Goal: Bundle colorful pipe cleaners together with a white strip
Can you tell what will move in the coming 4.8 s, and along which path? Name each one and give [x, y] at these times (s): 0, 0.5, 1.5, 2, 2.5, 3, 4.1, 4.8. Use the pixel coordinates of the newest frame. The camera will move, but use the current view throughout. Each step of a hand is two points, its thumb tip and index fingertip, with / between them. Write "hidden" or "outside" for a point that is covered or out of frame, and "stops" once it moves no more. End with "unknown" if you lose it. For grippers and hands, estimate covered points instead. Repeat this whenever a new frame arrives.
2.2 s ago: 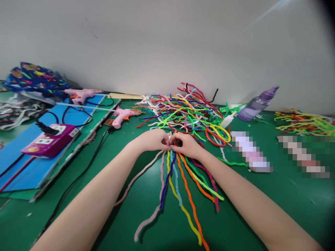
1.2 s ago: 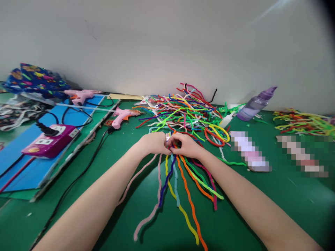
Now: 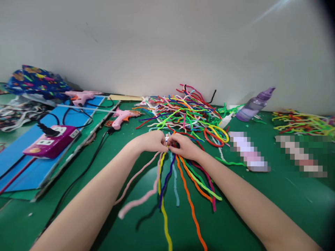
left hand: [165, 149]/[159, 151] [166, 147]/[164, 148] [168, 147]/[169, 137] [167, 148]/[165, 139] [167, 148]/[162, 137] [166, 148]/[163, 137] [167, 148]/[156, 144] [166, 148]/[163, 147]
right hand: [172, 148]/[169, 147] [172, 147]/[169, 147] [177, 140]/[172, 141] [174, 140]/[166, 140] [170, 140]/[166, 142] [171, 140]/[167, 140] [170, 140]/[163, 141] [169, 147]/[167, 145]

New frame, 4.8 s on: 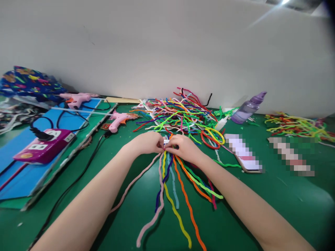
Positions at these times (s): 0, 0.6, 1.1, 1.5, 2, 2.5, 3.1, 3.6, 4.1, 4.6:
left hand: [164, 150]/[161, 150] [164, 150]/[160, 150] [158, 149]/[156, 150] [158, 150]/[157, 151] [158, 152]/[156, 153] stops
right hand: [167, 150]/[165, 148] [165, 151]/[163, 149] [167, 148]/[164, 147] [168, 144]/[165, 144] [185, 154]/[188, 154] [186, 156]/[187, 156] [197, 165]/[193, 162] [198, 143]/[193, 145] [190, 137]/[187, 140] [172, 142]/[167, 141]

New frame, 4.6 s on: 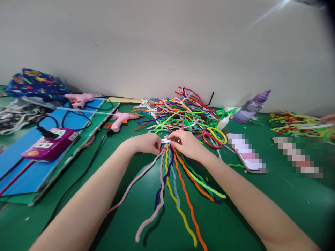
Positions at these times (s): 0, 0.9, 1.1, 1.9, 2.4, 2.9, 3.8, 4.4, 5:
left hand: [158, 152]/[157, 153] [164, 146]/[161, 146] [160, 159]/[155, 156] [159, 155]/[155, 160] [164, 152]/[162, 151] [163, 150]/[159, 150] [163, 148]/[164, 149] stops
right hand: [172, 141]/[168, 140] [165, 149]/[165, 149] [165, 149]/[165, 150] [166, 150]/[167, 150] [166, 153]/[166, 153] [169, 155]/[164, 152] [182, 147]/[181, 148] [179, 147]/[181, 148] [179, 147]/[178, 147]

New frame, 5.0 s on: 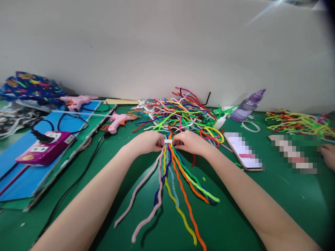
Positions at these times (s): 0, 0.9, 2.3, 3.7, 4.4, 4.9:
left hand: [162, 149]/[162, 148] [162, 148]/[163, 148] [164, 148]/[162, 148] [163, 147]/[161, 147] [159, 145]/[156, 147] [157, 147]/[155, 149]
right hand: [177, 147]/[175, 147] [176, 147]/[172, 145] [176, 146]/[171, 145] [174, 144]/[171, 143] [160, 149]/[161, 145] [161, 149]/[161, 147]

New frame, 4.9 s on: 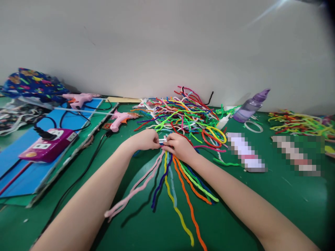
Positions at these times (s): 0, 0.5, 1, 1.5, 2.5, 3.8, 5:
left hand: [159, 146]/[157, 148] [157, 147]/[153, 149] [146, 148]/[142, 151] unknown
right hand: [163, 148]/[163, 146] [163, 148]/[164, 146] [163, 148]/[164, 146] [165, 145]/[165, 141] [179, 147]/[179, 146] [178, 148]/[178, 147] [179, 144]/[182, 147]

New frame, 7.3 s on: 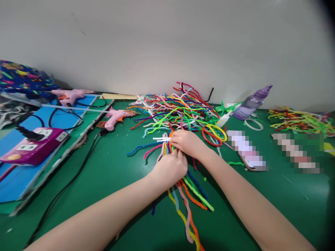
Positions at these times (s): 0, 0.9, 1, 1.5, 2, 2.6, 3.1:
left hand: [181, 161]/[181, 157] [164, 145]/[163, 144] [164, 144]/[163, 144] [163, 143]/[162, 145] [168, 142]/[166, 144] [171, 145]/[168, 147] [174, 146]/[168, 147]
right hand: [171, 143]/[172, 144] [178, 144]/[176, 144] [179, 144]/[176, 145] [179, 145]/[176, 144] [179, 146]/[178, 146] [176, 151]/[176, 150] [176, 155]/[176, 150]

